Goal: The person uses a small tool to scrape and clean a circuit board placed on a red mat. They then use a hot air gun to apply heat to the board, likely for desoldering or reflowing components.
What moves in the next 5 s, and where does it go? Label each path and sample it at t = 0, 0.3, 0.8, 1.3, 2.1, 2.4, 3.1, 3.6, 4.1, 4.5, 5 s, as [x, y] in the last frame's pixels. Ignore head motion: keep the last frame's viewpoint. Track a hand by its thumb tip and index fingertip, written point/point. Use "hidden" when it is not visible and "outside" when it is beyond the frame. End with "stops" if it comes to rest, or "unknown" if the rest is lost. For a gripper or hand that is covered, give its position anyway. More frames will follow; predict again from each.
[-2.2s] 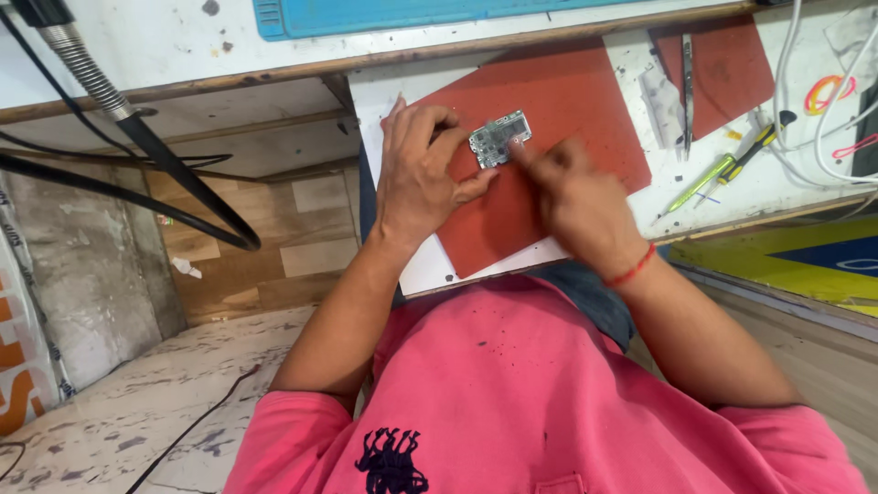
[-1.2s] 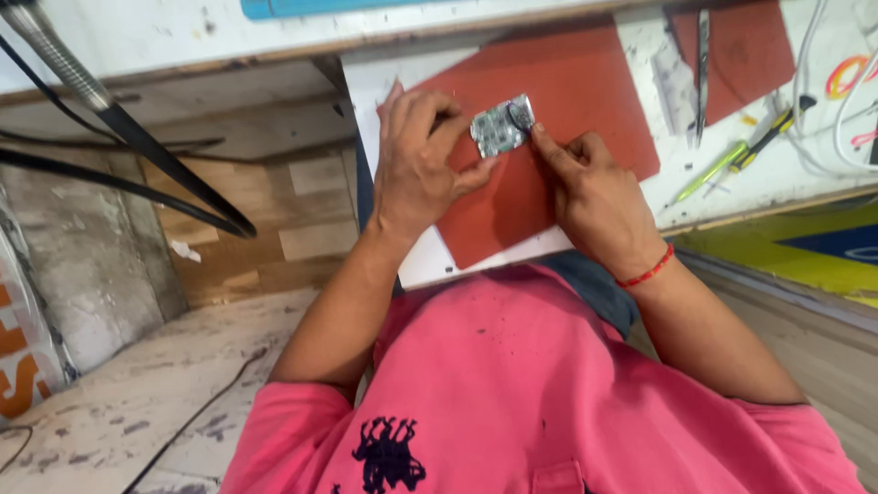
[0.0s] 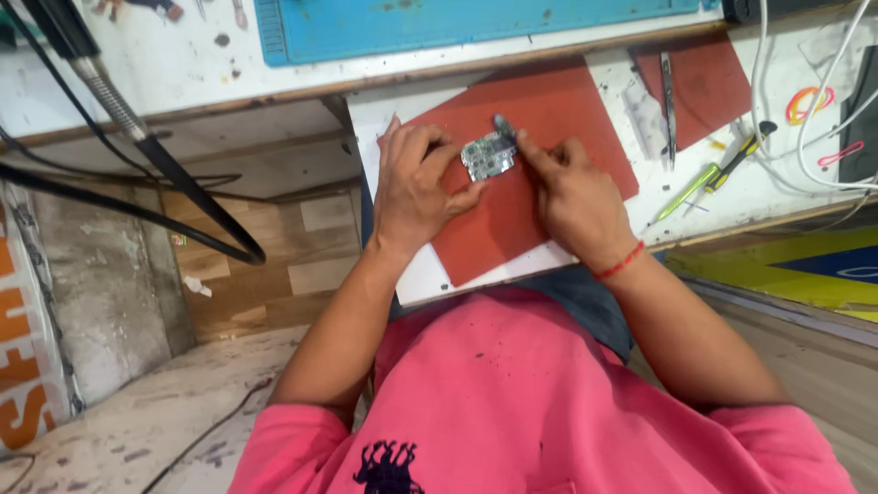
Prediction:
small green circuit board: [488, 155] [492, 148] [497, 165] [483, 196] [483, 196] [483, 196] [470, 161] [455, 73] [447, 141] [443, 152] [449, 158]
purple toothbrush: [510, 134] [490, 149] [501, 136] [647, 88] stops
black hot air gun with hose: [60, 22] [60, 22] [60, 22] [31, 28] [501, 170] [407, 270] [369, 214] [378, 135] [355, 196] [328, 230] [377, 237]
left hand: [478, 181]/[461, 144] [476, 183]/[457, 148] [477, 181]/[457, 144] [141, 37]/[82, 29] [495, 263]/[454, 249] [457, 209]/[455, 182] [432, 185]/[414, 158] [433, 201]/[410, 168] [427, 202]/[407, 172] [419, 204]/[398, 179] [433, 219]/[410, 188]
right hand: [542, 189]/[511, 150] [536, 186]/[504, 150] [537, 173]/[516, 134] [633, 150]/[661, 104] [524, 144]/[548, 124] [485, 200]/[489, 157] [518, 149]/[496, 117] [510, 131]/[493, 98] [511, 142]/[505, 113] [515, 136]/[496, 114] [503, 139]/[491, 111]

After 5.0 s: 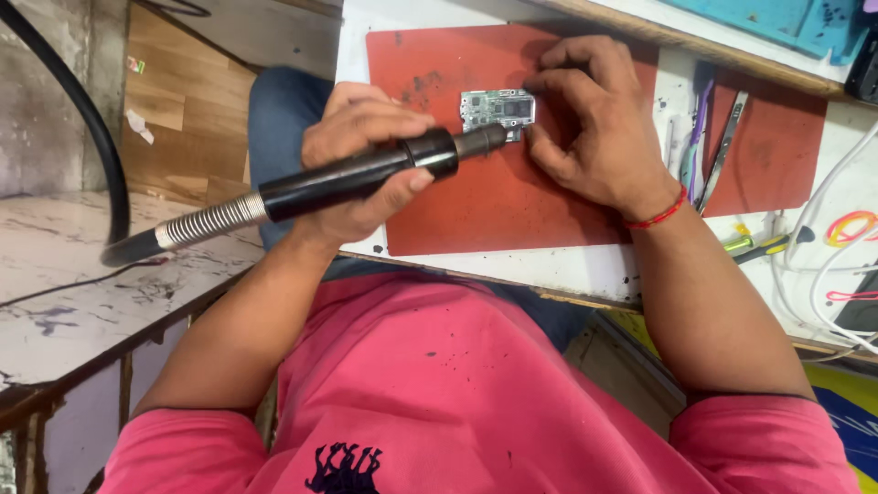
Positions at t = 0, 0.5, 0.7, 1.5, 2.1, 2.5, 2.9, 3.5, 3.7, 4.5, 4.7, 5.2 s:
small green circuit board: [497, 111] [485, 118] [476, 115] [483, 116] [489, 108] [490, 123] [460, 113] [427, 111] [429, 112] [438, 111] [450, 114] [440, 112]
black hot air gun with hose: [370, 173] [376, 175] [379, 178] [380, 167] [366, 160] [359, 154] [345, 156] [347, 168] [350, 175] [332, 154] [348, 156] [366, 186]
left hand: [432, 178]/[420, 130] [436, 177]/[421, 127] [436, 173]/[419, 126] [441, 174]/[426, 124] [426, 162]/[409, 119] [426, 164]/[406, 119] [418, 158]/[398, 109] [412, 167]/[396, 121] [408, 179]/[397, 132] [403, 151]/[384, 108] [403, 146]/[387, 103] [429, 191]/[411, 133]
right hand: [541, 124]/[544, 87] [541, 125]/[543, 89] [542, 122]/[545, 89] [542, 127]/[543, 90] [540, 129]/[543, 93] [540, 128]/[538, 95] [534, 125]/[533, 86] [525, 126]/[524, 91] [525, 127]/[524, 91] [531, 120]/[530, 85] [534, 115]/[529, 82] [527, 125]/[522, 86]

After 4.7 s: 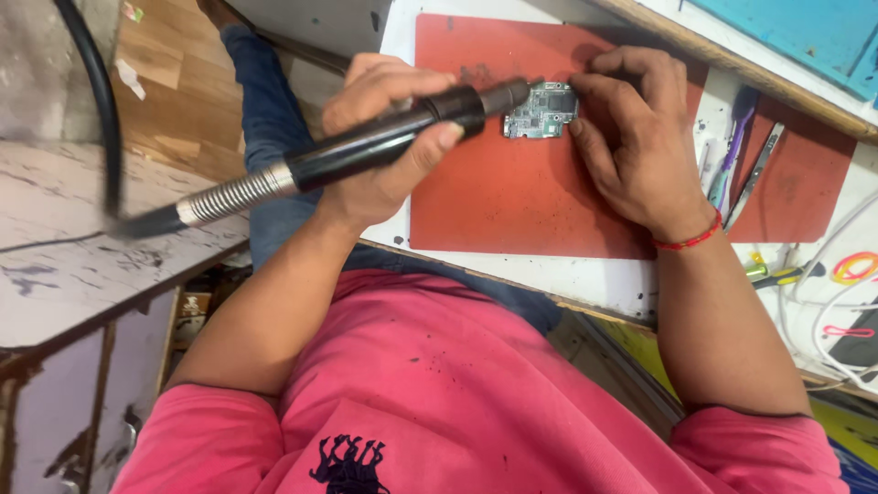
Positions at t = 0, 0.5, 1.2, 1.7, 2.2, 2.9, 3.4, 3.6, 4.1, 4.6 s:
black hot air gun with hose: [395, 136] [412, 170] [405, 161] [420, 159] [403, 150] [399, 144] [382, 144] [368, 153] [394, 173] [407, 174]
left hand: [455, 133]/[442, 86] [476, 183]/[467, 121] [475, 172]/[463, 114] [484, 176]/[472, 116] [469, 157]/[460, 102] [465, 151]/[452, 102] [443, 135]/[429, 97] [432, 142]/[410, 97] [454, 181]/[444, 130] [468, 194]/[462, 136]
right hand: [576, 118]/[579, 83] [569, 127]/[572, 87] [568, 129]/[571, 92] [567, 129]/[570, 93] [562, 125]/[575, 92] [569, 124]/[580, 89] [548, 144]/[564, 84] [551, 142]/[570, 85] [560, 141]/[570, 84] [574, 137]/[567, 92]

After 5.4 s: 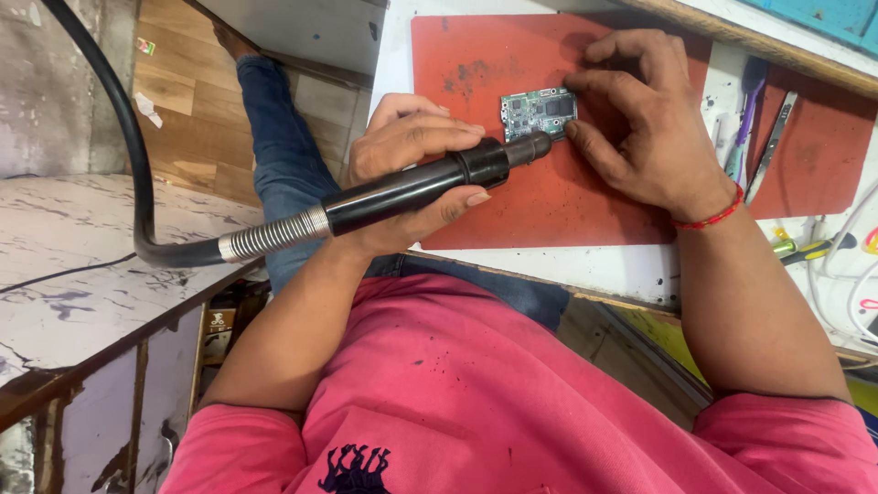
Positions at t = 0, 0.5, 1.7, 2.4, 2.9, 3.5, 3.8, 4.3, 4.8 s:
small green circuit board: [538, 113] [539, 113] [535, 111] [537, 115] [533, 112] [534, 131] [531, 127] [532, 113] [537, 120]
black hot air gun with hose: [425, 185] [421, 187] [414, 183] [395, 163] [402, 173] [412, 166] [416, 171] [420, 172] [405, 167]
left hand: [486, 199]/[472, 138] [485, 199]/[470, 137] [480, 196]/[467, 141] [457, 157]/[442, 109] [470, 179]/[447, 123] [471, 165]/[449, 112] [477, 178]/[458, 125] [486, 182]/[467, 125] [472, 162]/[447, 115]
right hand: [573, 123]/[577, 83] [578, 125]/[582, 87] [573, 122]/[577, 85] [577, 124]/[581, 86] [568, 120]/[573, 84] [571, 136]/[567, 97] [568, 136]/[570, 100] [572, 126]/[572, 89] [572, 128]/[577, 90]

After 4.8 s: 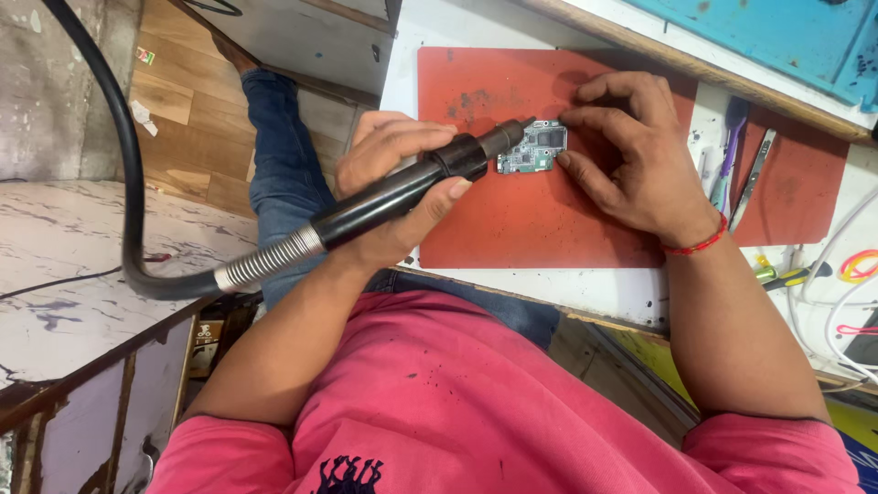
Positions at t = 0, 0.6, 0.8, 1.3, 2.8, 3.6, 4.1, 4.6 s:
small green circuit board: [532, 147] [533, 132] [546, 132] [550, 132] [543, 149] [539, 138] [538, 145] [532, 151]
black hot air gun with hose: [407, 189] [411, 204] [409, 202] [409, 197] [410, 192] [398, 214] [390, 199] [408, 194]
left hand: [471, 187]/[448, 142] [467, 204]/[451, 156] [466, 195]/[448, 155] [465, 190]/[447, 148] [469, 190]/[450, 145] [459, 211]/[442, 164] [446, 183]/[425, 146] [464, 188]/[440, 144]
right hand: [564, 155]/[570, 121] [569, 148]/[580, 118] [575, 151]/[585, 110] [568, 161]/[572, 108] [571, 173]/[563, 129] [581, 151]/[578, 117] [580, 155]/[577, 118] [569, 155]/[570, 118]

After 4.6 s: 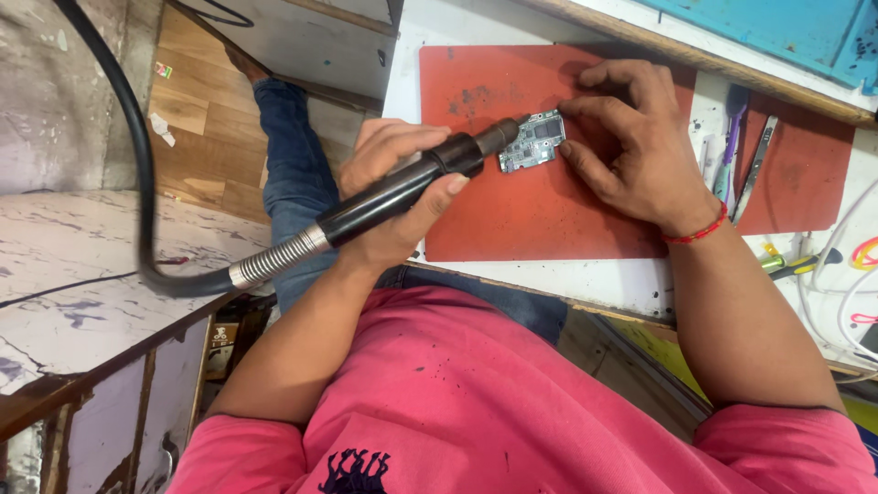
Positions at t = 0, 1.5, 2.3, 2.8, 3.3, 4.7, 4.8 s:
small green circuit board: [531, 141] [519, 121] [530, 144] [525, 142] [515, 134] [527, 124] [531, 126]
black hot air gun with hose: [409, 187] [398, 195] [382, 183] [396, 187] [409, 206] [387, 189] [390, 188]
left hand: [463, 179]/[438, 137] [462, 191]/[436, 146] [430, 160]/[417, 133] [452, 185]/[430, 145] [466, 211]/[452, 166] [448, 184]/[424, 137] [449, 186]/[425, 140]
right hand: [568, 144]/[568, 107] [555, 146]/[568, 118] [534, 174]/[516, 103] [549, 180]/[538, 98] [538, 173]/[539, 98] [549, 154]/[545, 105] [560, 148]/[546, 108]

